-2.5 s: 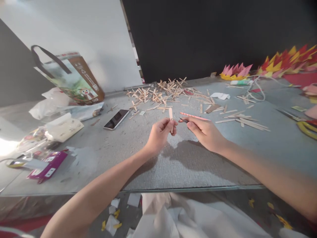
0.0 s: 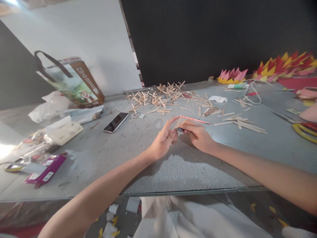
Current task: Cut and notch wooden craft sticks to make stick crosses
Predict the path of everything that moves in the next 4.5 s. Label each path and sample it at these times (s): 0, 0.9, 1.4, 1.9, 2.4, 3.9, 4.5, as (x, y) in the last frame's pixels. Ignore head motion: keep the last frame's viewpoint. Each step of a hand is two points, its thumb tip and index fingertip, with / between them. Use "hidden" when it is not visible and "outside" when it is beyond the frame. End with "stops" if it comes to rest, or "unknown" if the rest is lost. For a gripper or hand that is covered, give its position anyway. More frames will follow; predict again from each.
yellow and black utility knife: (183, 131) (183, 133) (182, 133) (182, 133) (183, 132) (181, 130) (187, 121)
right hand: (185, 131)/(174, 131) (188, 133)/(175, 134) (188, 134)/(175, 134) (186, 134)/(175, 135) (186, 133)/(175, 134) (184, 133)/(174, 126) (188, 125)/(180, 120)

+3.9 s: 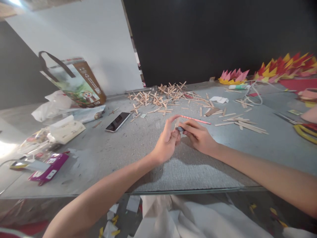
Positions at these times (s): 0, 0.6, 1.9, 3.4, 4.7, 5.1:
yellow and black utility knife: (183, 130) (188, 121) (194, 127) (195, 130) (187, 135) (188, 136)
wooden craft stick: (176, 126) (174, 126) (176, 127) (178, 131) (170, 118) (174, 119)
left hand: (179, 129)/(180, 117) (177, 128)/(176, 118) (174, 124)/(170, 126) (177, 132)/(176, 141) (169, 122)/(171, 131) (172, 126)/(173, 132)
right hand: (185, 133)/(176, 126) (189, 125)/(181, 120) (181, 129)/(184, 133) (182, 131)/(182, 131) (181, 137)/(176, 132) (180, 137)/(179, 138)

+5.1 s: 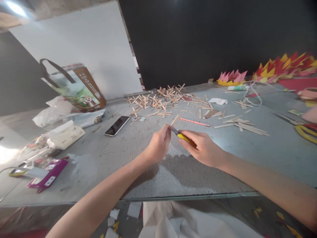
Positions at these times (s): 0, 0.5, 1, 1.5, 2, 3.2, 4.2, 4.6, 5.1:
yellow and black utility knife: (187, 139) (187, 140) (186, 139) (186, 139) (186, 139) (185, 138) (187, 138) (188, 138) (187, 133)
left hand: (171, 130)/(172, 136) (171, 130)/(170, 138) (168, 128)/(169, 126) (167, 128)/(165, 130) (168, 127)/(166, 130) (169, 129)/(167, 130) (167, 123)/(166, 129) (174, 127)/(173, 128) (180, 134)/(178, 141)
right hand: (179, 141)/(178, 142) (180, 141)/(181, 144) (178, 139)/(176, 142) (178, 138)/(177, 143) (178, 139)/(173, 140) (178, 137)/(176, 144) (177, 137)/(177, 143) (180, 138)/(176, 134) (190, 132)/(179, 130)

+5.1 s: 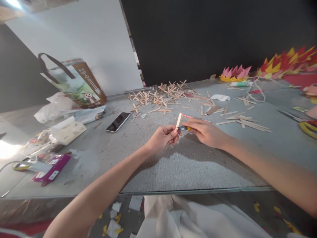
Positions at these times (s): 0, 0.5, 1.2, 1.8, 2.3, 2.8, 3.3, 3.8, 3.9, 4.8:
yellow and black utility knife: (189, 129) (189, 134) (187, 135) (187, 135) (187, 135) (187, 134) (187, 134) (187, 133) stops
wooden craft stick: (178, 123) (181, 130) (179, 130) (181, 129) stops
left hand: (181, 130)/(179, 137) (186, 138)/(185, 145) (183, 138)/(179, 147) (183, 137)/(179, 147) (182, 137)/(179, 145) (181, 137)/(179, 145) (181, 135)/(179, 144) stops
right hand: (191, 129)/(181, 127) (192, 136)/(183, 137) (195, 137)/(186, 138) (194, 138)/(185, 136) (194, 139)/(184, 137) (193, 138)/(184, 136) (194, 139)/(185, 136) (193, 138)/(185, 136) (193, 138)/(185, 136) (195, 136)/(184, 135)

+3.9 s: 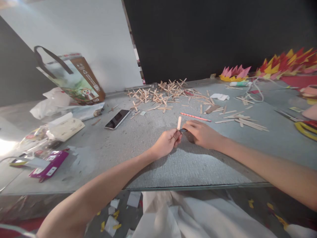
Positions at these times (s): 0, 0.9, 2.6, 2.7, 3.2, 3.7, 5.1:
yellow and black utility knife: (186, 132) (188, 131) (196, 120) (199, 120) (197, 121) (192, 130) (195, 143)
wooden craft stick: (179, 125) (180, 125) (184, 123) (184, 123) (180, 121) (176, 118) (176, 118)
left hand: (181, 132)/(178, 141) (182, 132)/(179, 142) (182, 127)/(181, 134) (182, 127)/(181, 136) (179, 126)/(179, 135) (174, 123)/(174, 132) (175, 130)/(176, 133)
right hand: (192, 136)/(185, 134) (194, 134)/(183, 133) (183, 125)/(182, 124) (184, 124)/(183, 121) (189, 120)/(190, 116) (184, 129)/(188, 136) (180, 127)/(182, 134)

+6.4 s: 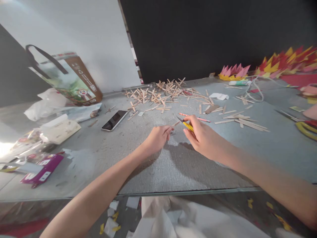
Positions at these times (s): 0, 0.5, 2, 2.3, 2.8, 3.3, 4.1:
yellow and black utility knife: (190, 127) (184, 131) (182, 135) (180, 136) stops
right hand: (185, 131)/(182, 124) (186, 137)/(177, 127) (188, 143)/(176, 133) (185, 143)/(175, 133) (186, 144)/(176, 135) (189, 145)/(176, 136) (190, 144)/(176, 131)

